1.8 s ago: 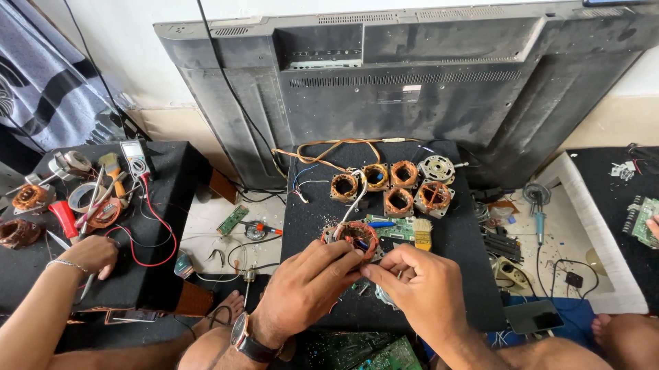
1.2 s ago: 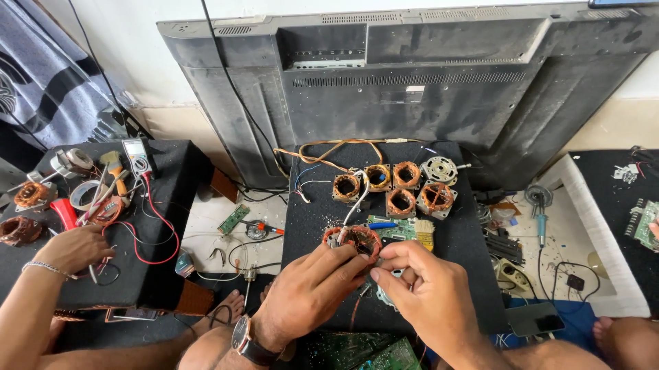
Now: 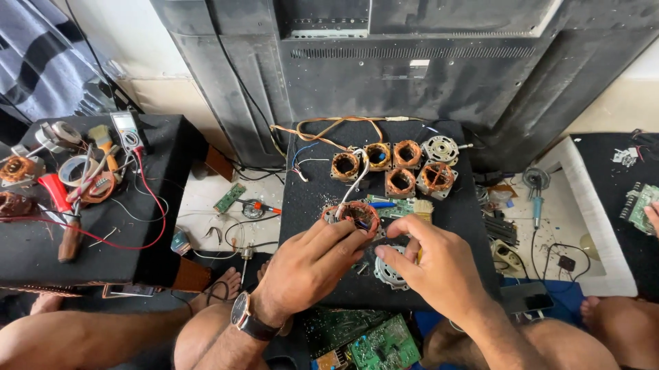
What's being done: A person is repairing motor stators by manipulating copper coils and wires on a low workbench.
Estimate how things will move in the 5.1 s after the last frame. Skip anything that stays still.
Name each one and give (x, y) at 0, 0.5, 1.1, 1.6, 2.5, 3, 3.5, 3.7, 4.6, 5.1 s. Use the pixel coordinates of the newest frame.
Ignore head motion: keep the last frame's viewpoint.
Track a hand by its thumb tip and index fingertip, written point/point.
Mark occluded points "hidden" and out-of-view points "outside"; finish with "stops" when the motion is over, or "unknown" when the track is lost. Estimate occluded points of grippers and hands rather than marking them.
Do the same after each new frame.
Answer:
copper-wound motor stator: (358, 220) (354, 218) (356, 220) (357, 226) (362, 229) (365, 228) (354, 219) (342, 217) stops
thin copper wire: (381, 239) (365, 249) (361, 253) (374, 228) (373, 226) (396, 214) (418, 204) (427, 200) (430, 179) (472, 149)
left hand: (358, 254)/(366, 233) (356, 255)/(362, 230) (348, 257)/(362, 231) (352, 259)/(365, 235) (360, 262)/(372, 246) (359, 255)/(369, 234) (346, 247)/(361, 227) (343, 241)/(349, 225) (337, 243)/(335, 231) (335, 244)/(340, 226)
right hand: (382, 256)/(392, 239) (371, 251)/(378, 246) (369, 256)/(374, 236) (381, 234)/(380, 223) (379, 229)/(378, 230) (452, 163)/(446, 167) (470, 167)/(467, 168) (427, 222)/(425, 237) (444, 176)/(442, 181) (491, 144)/(486, 145)

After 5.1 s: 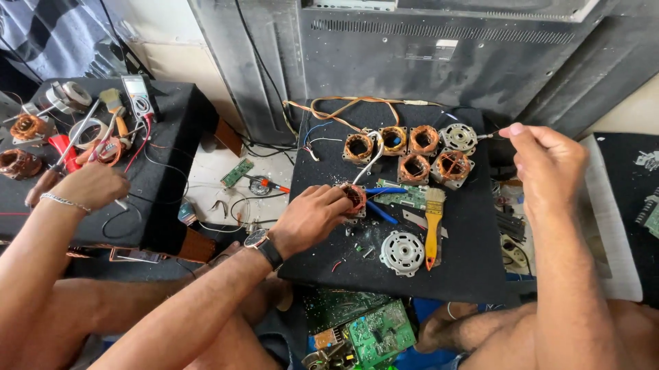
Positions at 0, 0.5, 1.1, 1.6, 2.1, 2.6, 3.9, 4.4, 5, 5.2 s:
left hand: (344, 222)/(350, 205) (348, 219)/(347, 207) (348, 218)/(346, 206) (351, 219)/(350, 207) (350, 220)/(356, 202) (356, 206)/(352, 205) (345, 197)/(344, 198) (342, 186)/(340, 184) (349, 174)/(342, 178) (345, 180)/(344, 173)
right hand: (515, 130)/(510, 131) (516, 121)/(504, 123) (519, 107)/(511, 120) (420, 99)/(406, 127) (424, 51)/(408, 75) (424, 54)/(410, 77) (415, 65)/(413, 92) (425, 70)/(422, 95) (407, 95)/(410, 117) (393, 110)/(397, 131)

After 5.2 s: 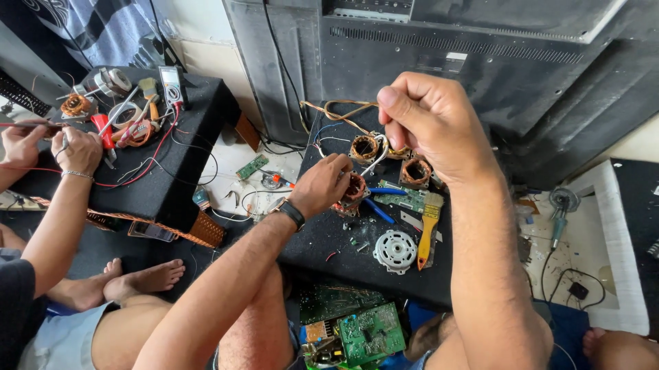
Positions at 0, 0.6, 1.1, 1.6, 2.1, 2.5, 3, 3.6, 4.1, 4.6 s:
thin copper wire: hidden (400, 158) (434, 175) (436, 158) hidden hidden hidden (326, 166) (350, 181) (352, 185)
left hand: (347, 175)/(347, 169) (343, 173)/(347, 172) (344, 174)/(348, 175) (336, 178)/(342, 177) (334, 184)/(336, 177) (334, 180)/(336, 180) (335, 171)/(335, 176) (318, 145)/(316, 154) (342, 183)/(342, 170) (347, 188)/(351, 181)
right hand: (382, 99)/(386, 120) (410, 135)/(413, 153) (436, 180)/(441, 164) (454, 144)/(443, 136) (490, 124)/(479, 106) (524, 128)/(523, 122) (516, 123)/(507, 99) (398, 161)/(388, 159) (357, 184)/(358, 206) (356, 187)/(356, 211)

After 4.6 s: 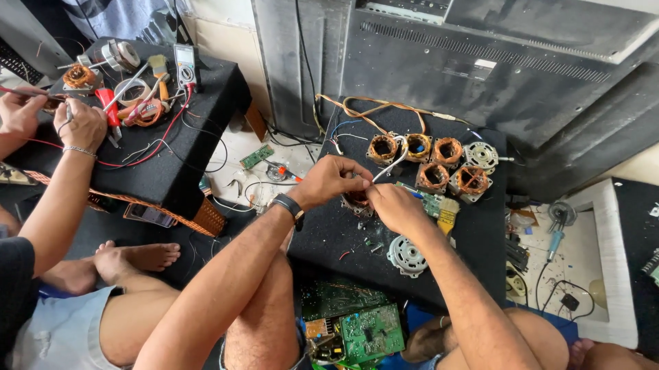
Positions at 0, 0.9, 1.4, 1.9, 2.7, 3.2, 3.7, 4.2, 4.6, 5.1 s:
thin copper wire: (370, 185) (366, 177) stops
left hand: (365, 188)/(369, 181) (348, 174)/(352, 167) (349, 178)/(353, 175) (349, 177)/(350, 180) (353, 174)/(351, 176) (355, 172)/(349, 179) (358, 174)/(354, 177) (350, 172)/(345, 180) (349, 173)/(348, 175) (348, 171)/(344, 179)
right hand: (374, 187)/(370, 212) (377, 191)/(384, 195) (369, 191)/(374, 198) (372, 188)/(371, 191) (369, 185)/(370, 190) (365, 184)/(370, 192) (364, 185)/(369, 192) (367, 185)/(367, 187) (364, 187)/(364, 188) (371, 185)/(369, 177)

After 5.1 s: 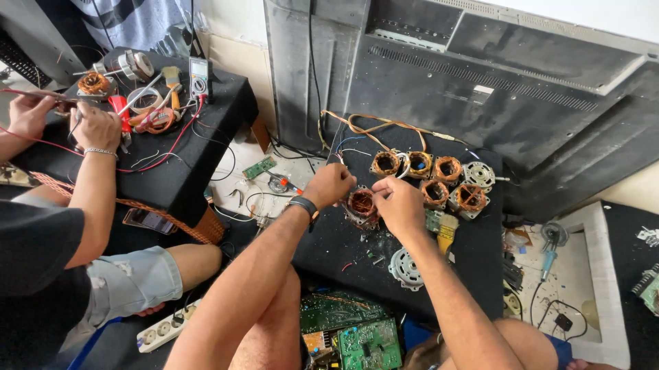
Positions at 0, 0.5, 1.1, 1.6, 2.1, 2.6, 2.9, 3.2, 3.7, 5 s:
copper-wound motor stator: (361, 203) (361, 203) (361, 203) (361, 203) (367, 212) (360, 191) (349, 160) (337, 149) (344, 149) (349, 160)
thin copper wire: (367, 189) (361, 180) (376, 151) (460, 74) hidden hidden hidden (382, 189) (395, 202) (415, 210)
left hand: (354, 183)/(349, 191) (353, 171)/(347, 175) (360, 127)/(366, 134) (353, 184)/(356, 183) (358, 223)/(358, 201) (361, 200)/(347, 191) (348, 158)/(342, 160) (326, 140)/(337, 151) (331, 144)/(341, 140) (337, 158)/(344, 151)
right hand: (376, 197)/(374, 190) (367, 190)/(366, 189) (383, 162)/(371, 174) (436, 87)/(421, 100) (475, 16)/(455, 28) outside/(533, 10) (550, 123)/(522, 164) (474, 217)/(468, 241) (439, 231)/(430, 242) (455, 233)/(444, 224)

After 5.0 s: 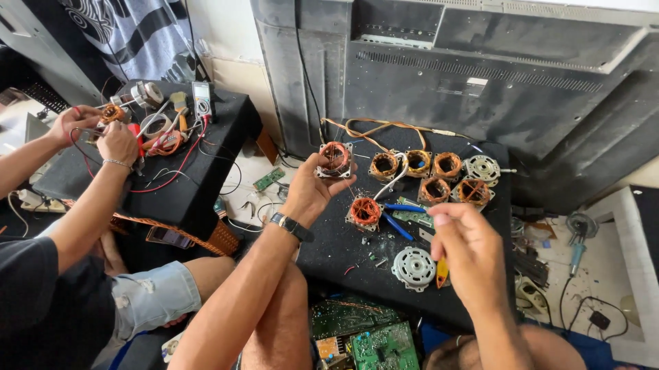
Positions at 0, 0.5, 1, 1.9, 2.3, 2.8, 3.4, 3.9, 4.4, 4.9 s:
copper-wound motor stator: (335, 160) (366, 174) (381, 181) (384, 190) (390, 191) (387, 188) (387, 188) (394, 194) (400, 197) (403, 201)
thin copper wire: (396, 203) (387, 214) (395, 212) (394, 214) (397, 214) (397, 215) (404, 216) (398, 219) (405, 219) (412, 217)
left hand: (324, 160)/(333, 153) (355, 173)/(356, 161) (372, 182)/(374, 162) (376, 189)/(379, 172) (382, 188)/(384, 174) (380, 186)/(380, 175) (380, 185)/(380, 174) (388, 189)/(387, 178) (399, 199)/(395, 179) (401, 209)/(396, 182)
right hand: (437, 223)/(427, 215) (396, 228)/(386, 227) (400, 219)/(394, 218) (399, 216)/(401, 219) (401, 215)/(403, 219) (400, 217)/(402, 215) (407, 220)/(407, 217) (401, 220)/(405, 222) (402, 223)/(418, 216) (411, 219)/(414, 216)

